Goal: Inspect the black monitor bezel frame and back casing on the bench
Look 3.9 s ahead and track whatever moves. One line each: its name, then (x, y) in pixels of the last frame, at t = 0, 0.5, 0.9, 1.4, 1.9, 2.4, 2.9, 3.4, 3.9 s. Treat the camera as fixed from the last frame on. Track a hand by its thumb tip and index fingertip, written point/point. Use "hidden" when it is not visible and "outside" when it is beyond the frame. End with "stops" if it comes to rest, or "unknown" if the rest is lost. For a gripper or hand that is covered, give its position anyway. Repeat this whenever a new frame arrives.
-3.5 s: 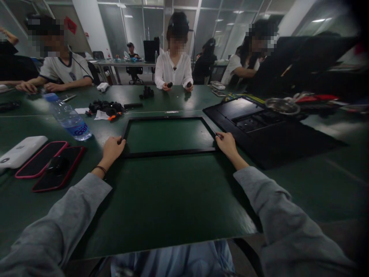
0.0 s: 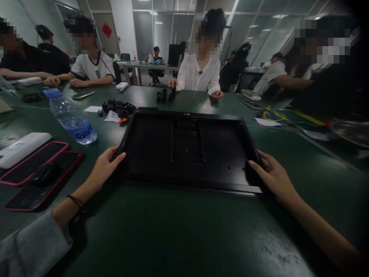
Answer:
left hand: (127, 152)/(124, 147) (123, 155)/(123, 147) (126, 157)/(120, 144) (161, 158)/(161, 141) (166, 164)/(166, 147) (166, 164)/(166, 147) (165, 164)/(166, 147) (166, 164)/(166, 147) (162, 160)/(164, 148)

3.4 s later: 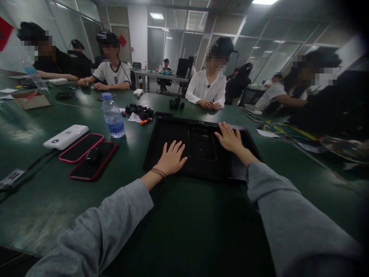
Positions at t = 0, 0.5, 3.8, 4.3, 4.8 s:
black monitor bezel frame: (203, 148) (201, 149) (270, 134) (243, 134) (206, 143)
black monitor back casing: (203, 148) (200, 149) (325, 173) stops
left hand: (186, 158)/(185, 146) (184, 154)/(184, 146) (156, 136)/(153, 132) (159, 137)/(153, 130) (150, 137)/(147, 142)
right hand: (217, 134)/(220, 126) (260, 171)/(262, 161) (306, 172)/(353, 161) (296, 168)/(327, 158) (258, 171)/(258, 166)

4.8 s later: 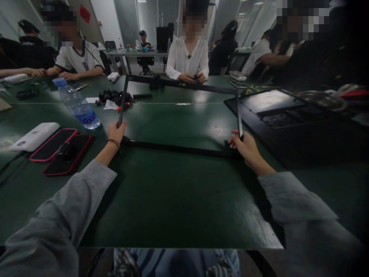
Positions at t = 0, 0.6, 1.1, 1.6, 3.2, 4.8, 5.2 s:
black monitor bezel frame: (182, 117) (191, 97) (187, 108) (185, 120) stops
left hand: (126, 122)/(122, 128) (133, 118)/(132, 127) (133, 122)/(134, 129) (134, 128)/(135, 126) stops
right hand: (233, 135)/(234, 131) (244, 133)/(248, 127) (242, 134)/(240, 132) (240, 134)/(238, 137) unknown

